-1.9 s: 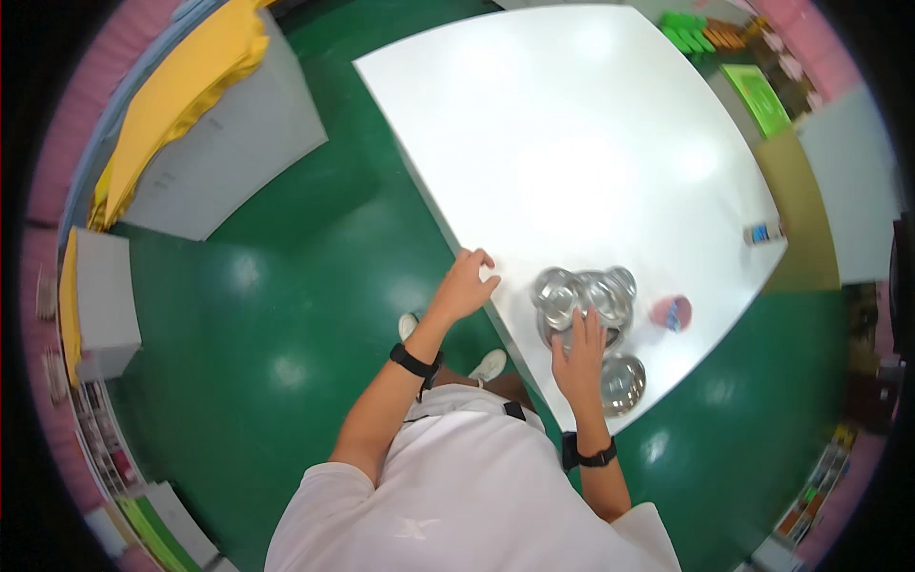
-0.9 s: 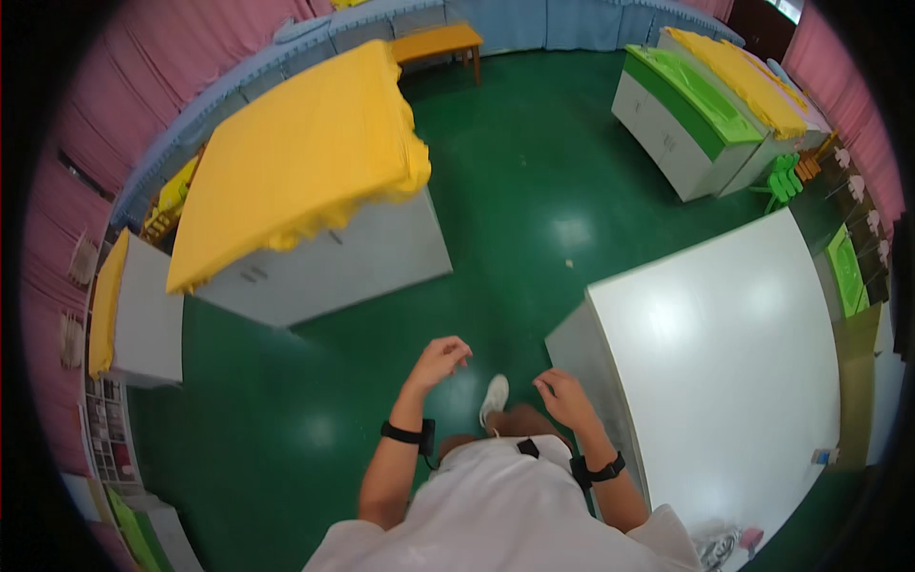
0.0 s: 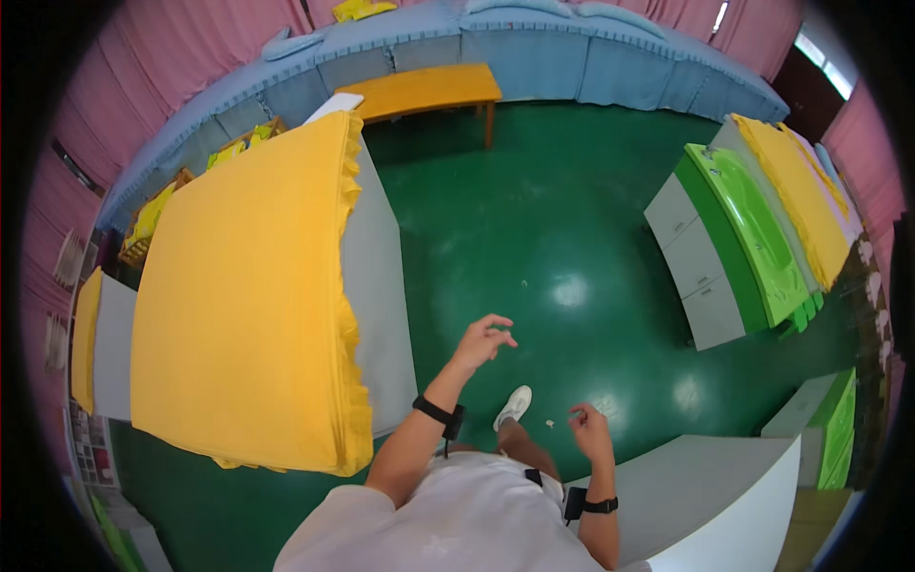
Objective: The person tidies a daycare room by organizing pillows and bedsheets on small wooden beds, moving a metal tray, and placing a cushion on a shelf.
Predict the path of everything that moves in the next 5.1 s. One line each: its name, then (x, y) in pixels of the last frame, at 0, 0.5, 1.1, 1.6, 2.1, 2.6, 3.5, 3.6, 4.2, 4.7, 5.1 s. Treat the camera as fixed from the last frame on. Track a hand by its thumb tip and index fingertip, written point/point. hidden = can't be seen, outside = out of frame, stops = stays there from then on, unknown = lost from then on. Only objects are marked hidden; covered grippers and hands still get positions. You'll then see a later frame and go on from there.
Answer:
left hand: (509, 332)/(512, 324) (466, 201)/(465, 201) (433, 90)/(431, 92) (394, 66)/(393, 68) (361, 47)/(355, 52) (365, 43)/(358, 44) (370, 39)/(361, 36) (370, 39)/(361, 37) (370, 40)/(362, 39) (366, 36)/(359, 37) (358, 22)/(350, 26)
right hand: (572, 418)/(575, 413) (582, 228)/(587, 227) (518, 107)/(519, 107) (460, 42)/(460, 41) (415, 25)/(414, 24) (400, 30)/(399, 28) (398, 31)/(395, 27) (398, 31)/(395, 28) (400, 35)/(396, 31) stops

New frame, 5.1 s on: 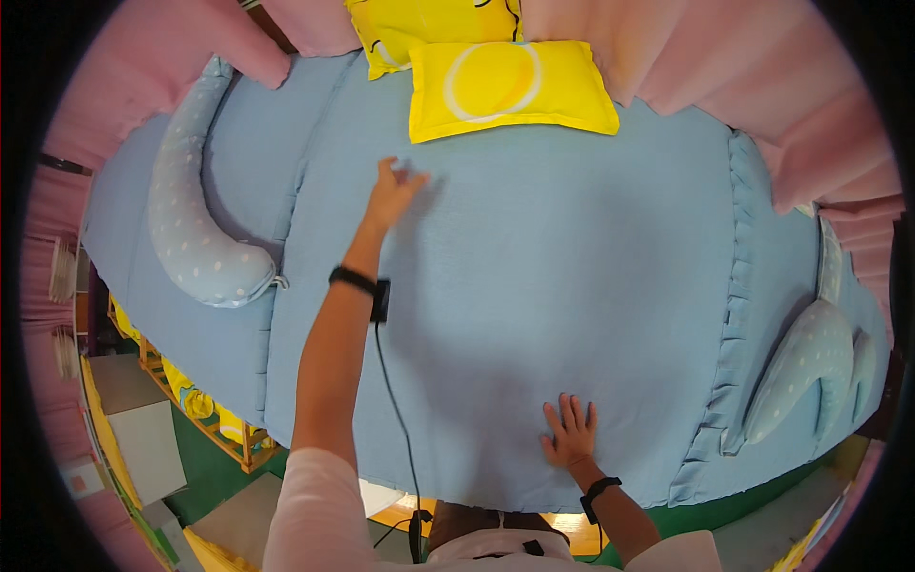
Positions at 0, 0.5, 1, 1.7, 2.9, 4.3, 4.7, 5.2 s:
yellow pillow with white ring: (510, 87) (503, 94) (423, 289) (403, 301) (431, 287) (431, 287) (411, 272) (368, 332)
yellow pillow with black outlines: (432, 23) (432, 23) (432, 23) (432, 23) (449, 37) (435, 427) (435, 410) (410, 444)
left hand: (427, 169)/(397, 155) (453, 121)/(449, 113) (371, 374)/(370, 361) (336, 350)/(298, 325) (393, 68)/(384, 71) (373, 399)/(356, 383) (368, 371)/(349, 350) (357, 435)/(362, 431)
right hand: (546, 432)/(547, 402) (549, 432)/(551, 402) (555, 423)/(558, 393) (524, 297)/(532, 277) (524, 310)/(523, 286) (524, 294)/(528, 262) (520, 425)/(530, 400) (520, 419)/(523, 396)

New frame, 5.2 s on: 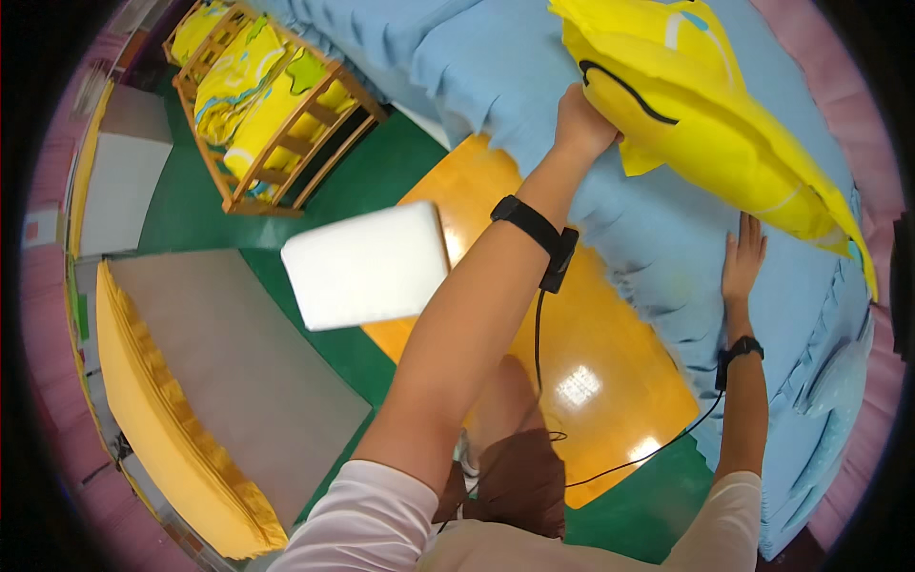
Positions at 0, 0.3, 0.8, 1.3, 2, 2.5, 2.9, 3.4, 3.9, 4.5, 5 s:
yellow pillow with white ring: (689, 40) (580, 245) (173, 437) (194, 470) (114, 298) (100, 228) (114, 149) (112, 123) (143, 93) (192, 72) (206, 84)
yellow pillow with black outlines: (715, 136) (549, 231) (266, 566) (148, 448) (94, 271) (89, 180) (100, 134) (118, 106) (147, 83) (161, 87) (181, 59)
left hand: (624, 99)/(622, 103) (458, 192)/(484, 184) (204, 474)/(209, 461) (156, 425)/(159, 414) (108, 285)/(114, 278) (93, 212)/(100, 204) (107, 164)/(113, 158) (112, 130)/(116, 128) (137, 99)/(140, 94) (180, 75)/(185, 70) (195, 83)/(197, 82)
right hand: (729, 231)/(743, 207) (728, 232)/(739, 214) (514, 423)/(513, 374) (180, 396)/(196, 381) (139, 261)/(143, 252) (130, 144)/(137, 142) (130, 115)/(137, 114) (145, 102)/(160, 99) (161, 98)/(170, 97) (160, 109)/(168, 109) (183, 75)/(190, 73)

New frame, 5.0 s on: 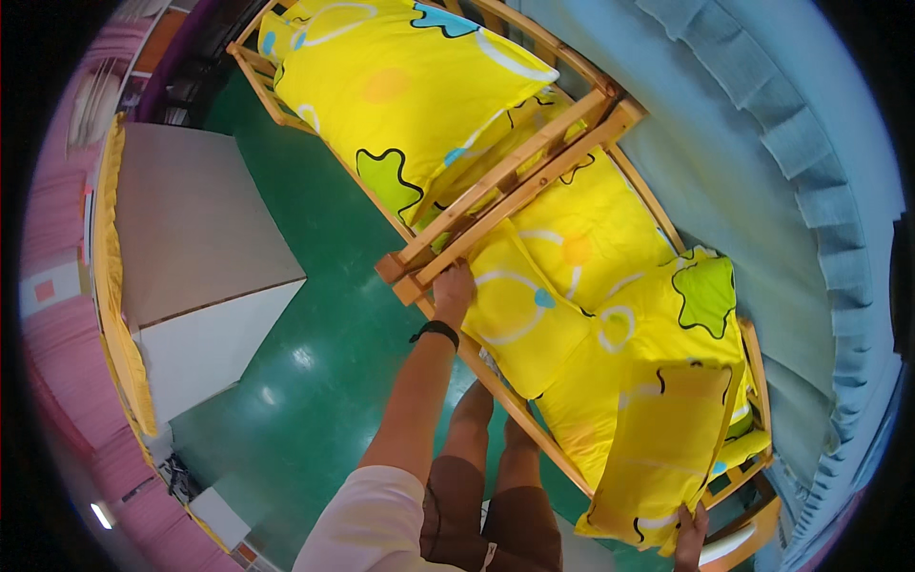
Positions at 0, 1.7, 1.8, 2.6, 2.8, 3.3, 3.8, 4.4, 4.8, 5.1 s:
yellow pillow with white ring: (518, 307) (541, 371) (541, 371) hidden hidden hidden hidden hidden hidden hidden
yellow pillow with black outlines: (665, 450) (650, 303) (650, 303) hidden hidden hidden hidden hidden hidden hidden
left hand: (464, 279)/(461, 267) (485, 406)/(482, 404) (495, 412)/(494, 410) outside outside outside outside outside outside outside
right hand: (684, 506)/(689, 492) (566, 503)/(565, 498) (565, 513)/(563, 508) outside outside outside outside outside outside outside

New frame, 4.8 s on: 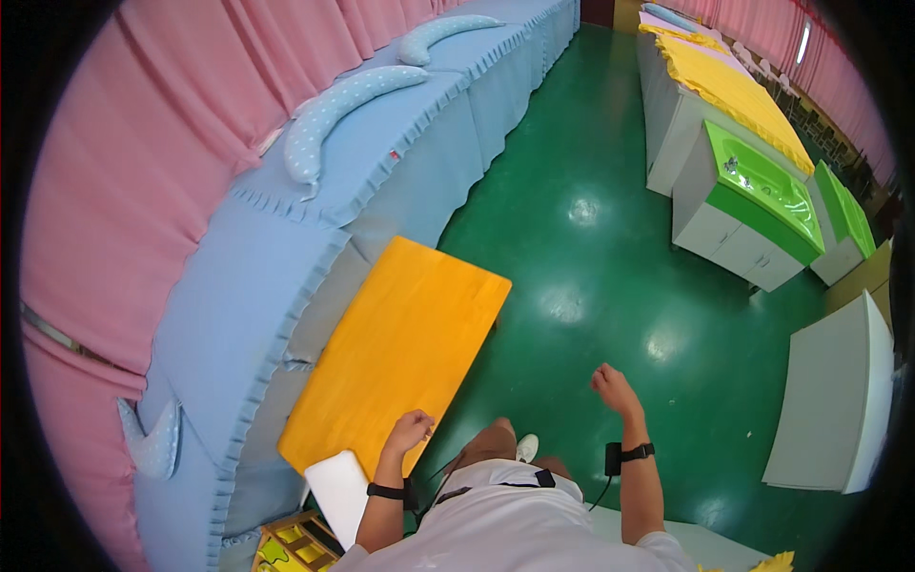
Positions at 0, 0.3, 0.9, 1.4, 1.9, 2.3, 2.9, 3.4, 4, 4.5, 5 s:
yellow ruffled mattress cover: (736, 97) (736, 97) (736, 97) (736, 97) (736, 97) (715, 97) (715, 102) (711, 74) stops
left hand: (432, 417)/(431, 423) (464, 295)/(461, 304) (556, 128)/(549, 132) (557, 96)/(552, 101) (592, 56)/(588, 57) (614, 49)/(612, 51) (604, 33)/(602, 34) (616, 23)/(615, 24) (615, 12)/(614, 14) (633, 6)/(634, 5) (652, 11)/(655, 8)
right hand: (598, 369)/(598, 375) (614, 266)/(616, 273) (638, 145)/(642, 149) (643, 97)/(645, 101) (677, 83)/(684, 76) (684, 91)/(686, 89) (677, 88)/(678, 93) (648, 30)/(650, 32) (640, 21)/(647, 22) (644, 17)/(650, 19) (645, 14)/(650, 15)

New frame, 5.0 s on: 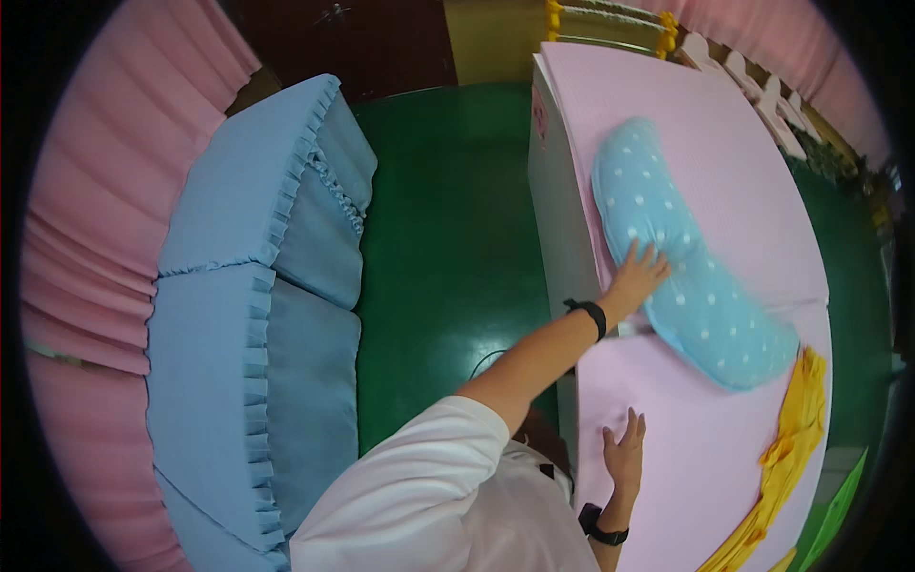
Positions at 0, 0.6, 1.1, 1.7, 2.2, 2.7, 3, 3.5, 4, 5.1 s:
blue polka-dot crescent pillow: (676, 275) (468, 215) (210, 521) outside outside (217, 571) (217, 571) (217, 571) hidden hidden
crumpled yellow ruffled sheet: (786, 450) (786, 450) (786, 450) (786, 450) (786, 450) (786, 450) (786, 450) (786, 450) (786, 450) (661, 570)
left hand: (647, 280)/(669, 261) (404, 192)/(387, 174) (226, 548)/(220, 555) outside unknown
right hand: (607, 431)/(633, 410) (585, 326)/(605, 304) (262, 419)/(261, 405) outside (163, 538)/(147, 529) outside outside outside outside outside

